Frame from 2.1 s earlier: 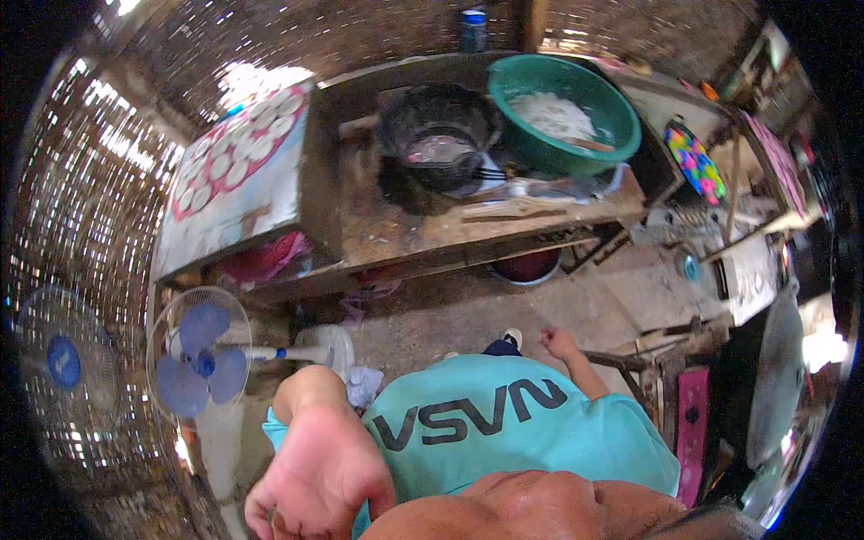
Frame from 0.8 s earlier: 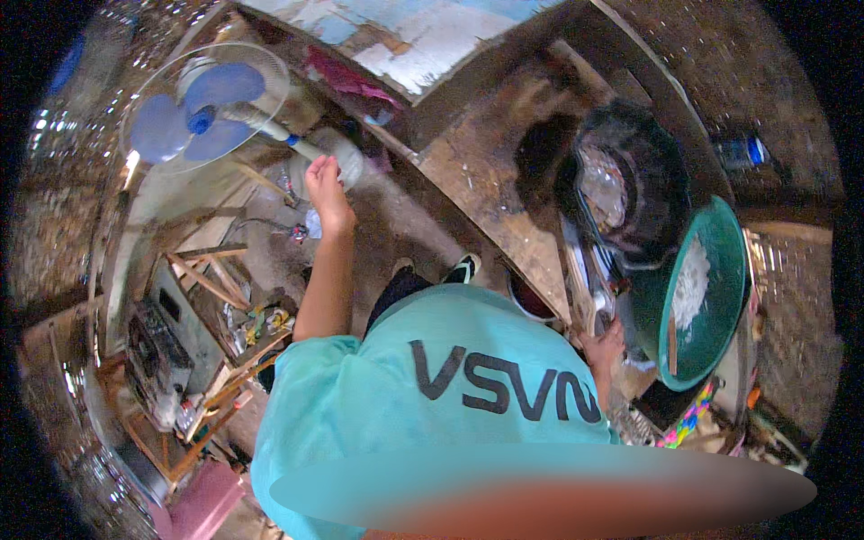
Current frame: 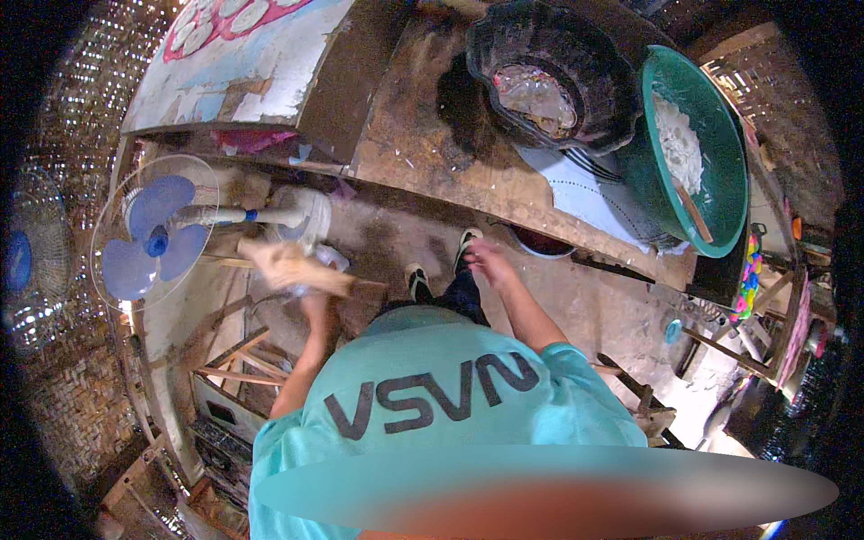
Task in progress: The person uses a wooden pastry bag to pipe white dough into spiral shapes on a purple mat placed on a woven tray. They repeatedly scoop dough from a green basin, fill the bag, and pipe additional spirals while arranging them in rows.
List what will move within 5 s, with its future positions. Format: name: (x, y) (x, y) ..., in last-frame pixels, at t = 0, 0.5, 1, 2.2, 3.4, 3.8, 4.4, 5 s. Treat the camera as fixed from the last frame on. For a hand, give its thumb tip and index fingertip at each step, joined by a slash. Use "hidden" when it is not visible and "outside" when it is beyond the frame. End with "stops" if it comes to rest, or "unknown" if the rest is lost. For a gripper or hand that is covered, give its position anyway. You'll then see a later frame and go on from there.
round woven bamboo tray: hidden hidden (583, 301) (554, 59) (544, 48) stops
dark wooden press handle with orange barrel: (317, 277) (270, 302) (300, 246) (327, 279) (464, 131) (622, 236) (624, 219) (595, 201)
light wooden press handle with white plunger: (286, 266) (227, 283) (242, 214) (260, 252) (544, 156) (638, 257) (602, 217) (576, 207)
left hand: (328, 280)/(319, 269) (283, 280)/(281, 269) (305, 235)/(309, 215) (324, 238)/(307, 228) (476, 152)/(465, 116) (484, 217)/(488, 190) (673, 472)/(744, 438) (496, 535)/(553, 529)
right hand: (474, 242)/(469, 240) (577, 221)/(575, 217) (579, 354)/(580, 350) (634, 136)/(618, 126) (576, 251)/(523, 181) (624, 302)/(614, 218) (577, 259)/(621, 226) (569, 221)/(618, 198)

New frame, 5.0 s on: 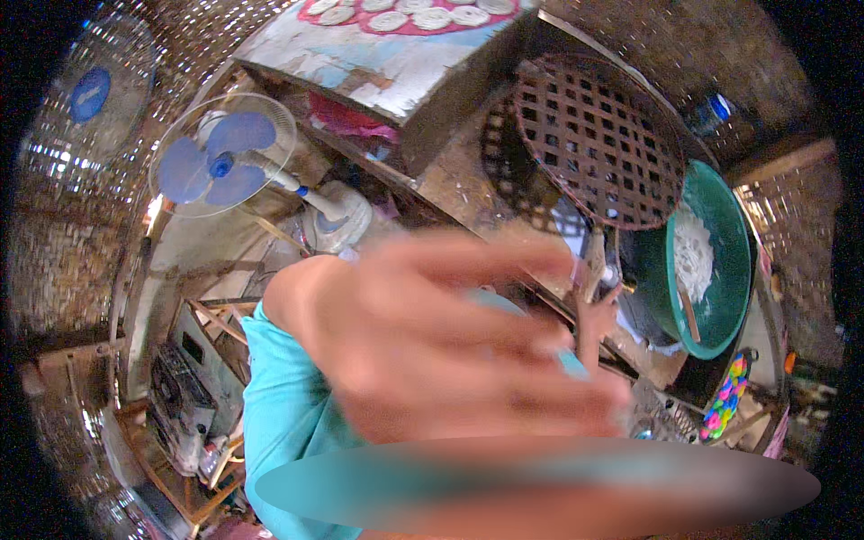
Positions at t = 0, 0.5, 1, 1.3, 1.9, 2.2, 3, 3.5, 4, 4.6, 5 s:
round purple mesh mat: (348, 119) (348, 119) (353, 108) (348, 111) (326, 112) (311, 120) (588, 123) (609, 150) (602, 146) (603, 136) (591, 132)
dark wooden press handle with orange barrel: (605, 267) (622, 252) hidden hidden hidden hidden (598, 310) (603, 368) (675, 312) (658, 284) (668, 252)
light wooden press handle with white plunger: (589, 270) (608, 260) hidden hidden hidden hidden (583, 305) (608, 379) (697, 354) (673, 319) (708, 287)
left hand: (512, 404)/(563, 388) (346, 145)/(351, 141) (378, 110)/(385, 107) (389, 108)/(397, 104) (330, 102)/(338, 94) (265, 120)/(279, 98) (657, 138)/(661, 131) (631, 169)/(641, 143) (600, 152)/(618, 130) (589, 128)/(609, 112) (629, 99)/(649, 95)
right hand: (577, 294)/(626, 283) (587, 289)/(633, 280) (595, 283)/(639, 264) (593, 286)/(637, 268) (583, 288)/(626, 271) (579, 289)/(623, 273) (563, 351)/(603, 347) (566, 410)/(600, 396) (624, 384)/(652, 343) (622, 361)/(636, 317) (661, 335)/(648, 280)

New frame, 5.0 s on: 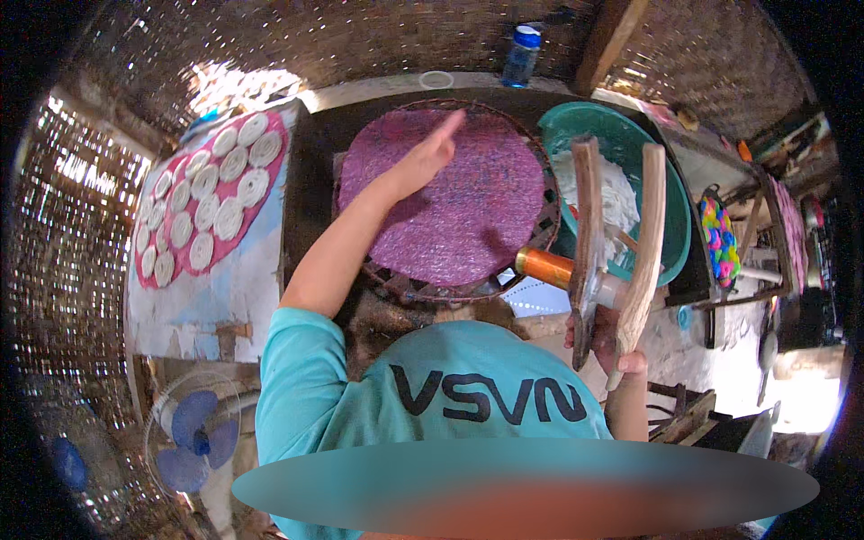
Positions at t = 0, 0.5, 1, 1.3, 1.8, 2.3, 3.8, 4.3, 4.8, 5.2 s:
dark wooden press handle with orange barrel: (585, 270) (541, 240) (524, 212) (527, 212) (498, 194) (478, 190) (535, 175) (484, 217) (446, 210) (430, 218)
light wooden press handle with white plunger: (644, 270) (598, 210) (550, 186) (552, 187) (536, 175) (528, 180) (575, 188) (516, 190) (460, 187) (450, 191)
left hand: (448, 152)/(464, 115) (501, 100)/(536, 58) (420, 91)/(466, 83) (407, 86)/(461, 78) (361, 68)/(420, 58) (327, 67)/(393, 60) (493, 191)/(484, 213) (343, 63)/(436, 44) (308, 128)/(358, 95) (281, 129)/(328, 90)
right hand: (622, 363)/(584, 301) (640, 268)/(558, 270) (584, 224)/(555, 236) (591, 235)/(564, 230) (594, 257)/(570, 244) (590, 271)/(570, 243) (594, 255)/(585, 240) (571, 227)/(528, 246) (500, 197)/(495, 234) (501, 210)/(511, 247)

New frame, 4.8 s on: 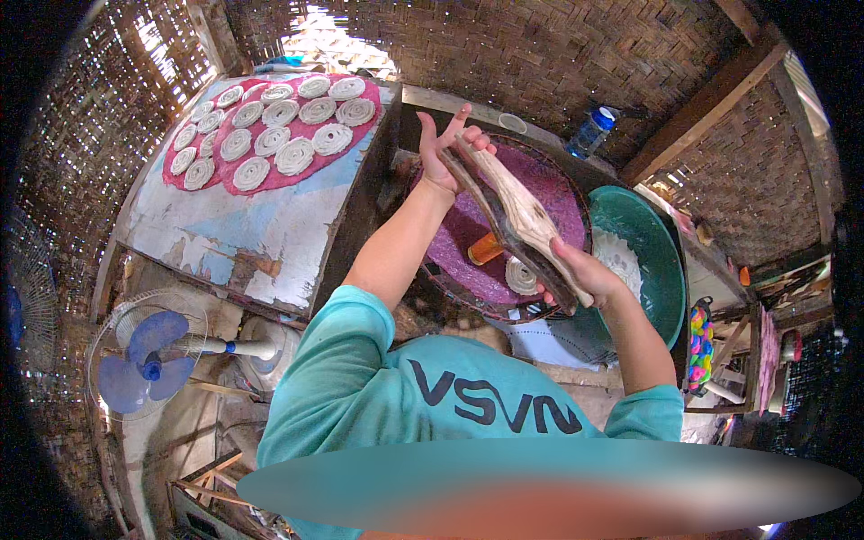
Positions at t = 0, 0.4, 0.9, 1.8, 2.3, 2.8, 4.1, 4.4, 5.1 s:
dark wooden press handle with orange barrel: (508, 234) (504, 233) (518, 218) (516, 213) (504, 204) (500, 201) (562, 216) (586, 223) (593, 306)
light wooden press handle with white plunger: (527, 219) (530, 217) (553, 218) (552, 221) (538, 212) (524, 201) (586, 216) (611, 228) (663, 323)
left hand: (415, 113)/(470, 106) (401, 101)/(462, 90) (396, 84)/(457, 83) (417, 70)/(471, 88) (415, 59)/(473, 76) (442, 174)/(461, 198) (454, 272)/(447, 258) (457, 261)/(446, 228) (569, 293)/(574, 280)
right hand: (554, 238)/(535, 269) (564, 247)/(552, 282) (589, 262)/(577, 274) (575, 274)/(573, 276) (553, 263)/(558, 261) (545, 247)/(533, 254) (594, 260)/(569, 268) (613, 268)/(585, 275) (643, 301)/(681, 272)

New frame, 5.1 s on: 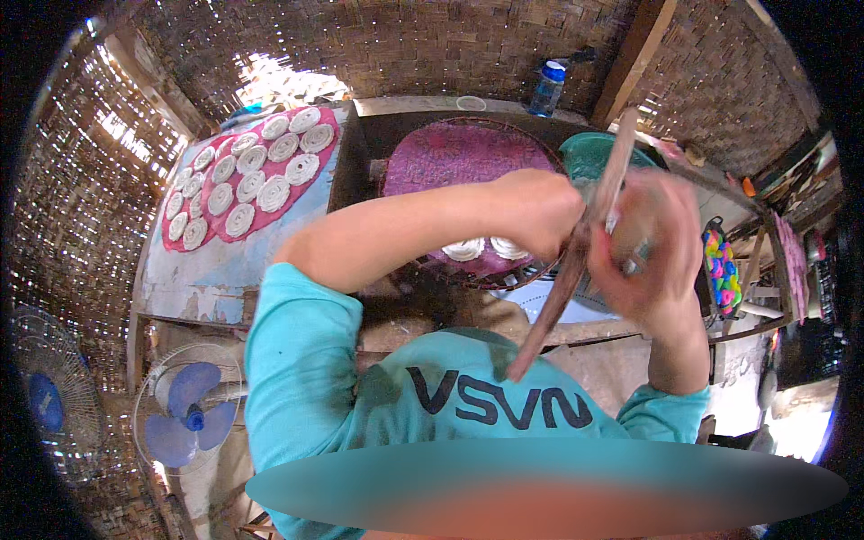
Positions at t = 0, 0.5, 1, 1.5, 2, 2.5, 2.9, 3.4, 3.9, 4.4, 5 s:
dark wooden press handle with orange barrel: (578, 250) (537, 173) (444, 91) (520, 192) (458, 228) (275, 358) (241, 333) (259, 297) (323, 255) (400, 226) (611, 233)
light wooden press handle with white plunger: (635, 240) (728, 337) (597, 145) (587, 240) (534, 254) (389, 329) (345, 327) (366, 306) (412, 283) (482, 267) (597, 270)
wooden-handled spatula: (639, 259) (639, 259) (650, 253) (651, 250) (667, 240) (667, 240) (637, 258) (644, 252) (639, 248) (641, 242) (702, 247)
small red cap: hidden hidden (585, 234) (585, 234) (575, 232) (552, 278) stops
left hand: (549, 243)/(551, 230) (529, 209)/(554, 178) (472, 92)/(497, 71) (553, 237)/(529, 194) (489, 271)/(463, 227) (274, 372)/(294, 312) (240, 376)/(251, 309) (261, 325)/(269, 276) (325, 279)/(337, 236) (403, 255)/(407, 207) (620, 248)/(612, 216)
right hand: (610, 226)/(631, 182) (788, 337)/(800, 326) (630, 245)/(643, 216) (623, 249)/(621, 243) (585, 244)/(583, 240) (579, 290)/(573, 277) (633, 257)/(631, 252) (619, 264)/(627, 265) (611, 264)/(617, 266) (610, 260)/(614, 263) (697, 248)/(683, 261)

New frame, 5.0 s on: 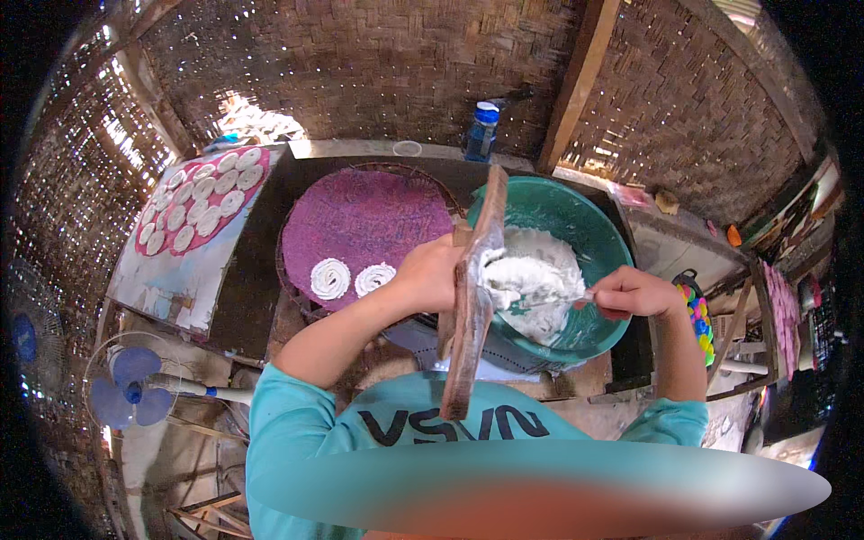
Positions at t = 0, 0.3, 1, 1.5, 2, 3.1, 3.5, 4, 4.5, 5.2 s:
dark wooden press handle with orange barrel: (474, 277) (482, 269) (484, 231) (495, 241) (505, 215) (485, 219) (464, 221) (373, 212) (367, 247) (404, 210)
light wooden press handle with white plunger: (450, 317) (453, 305) (462, 285) (470, 294) (492, 262) (496, 303) (480, 296) (461, 311) (490, 237) (444, 191)
wooden-handled spatula: (587, 297) (568, 248) (600, 253) (582, 248) (562, 241) (555, 263) (562, 267) (563, 322) stops
left hand: (481, 295)/(480, 258) (485, 278)/(480, 252) (477, 246)/(472, 231) (489, 257)/(481, 243) (497, 235)/(490, 210) (489, 218)/(492, 216) (487, 249)/(481, 224) (410, 265)/(435, 222) (375, 286)/(384, 238) (406, 235)/(402, 215)
right hand: (597, 299)/(588, 315) (552, 262)/(565, 245) (610, 270)/(621, 252) (541, 265)/(542, 253) (565, 253)/(575, 249) (557, 279)/(573, 273) (567, 282)/(579, 276) (541, 298)/(454, 272) (433, 314)/(525, 191) (437, 261)/(458, 175)

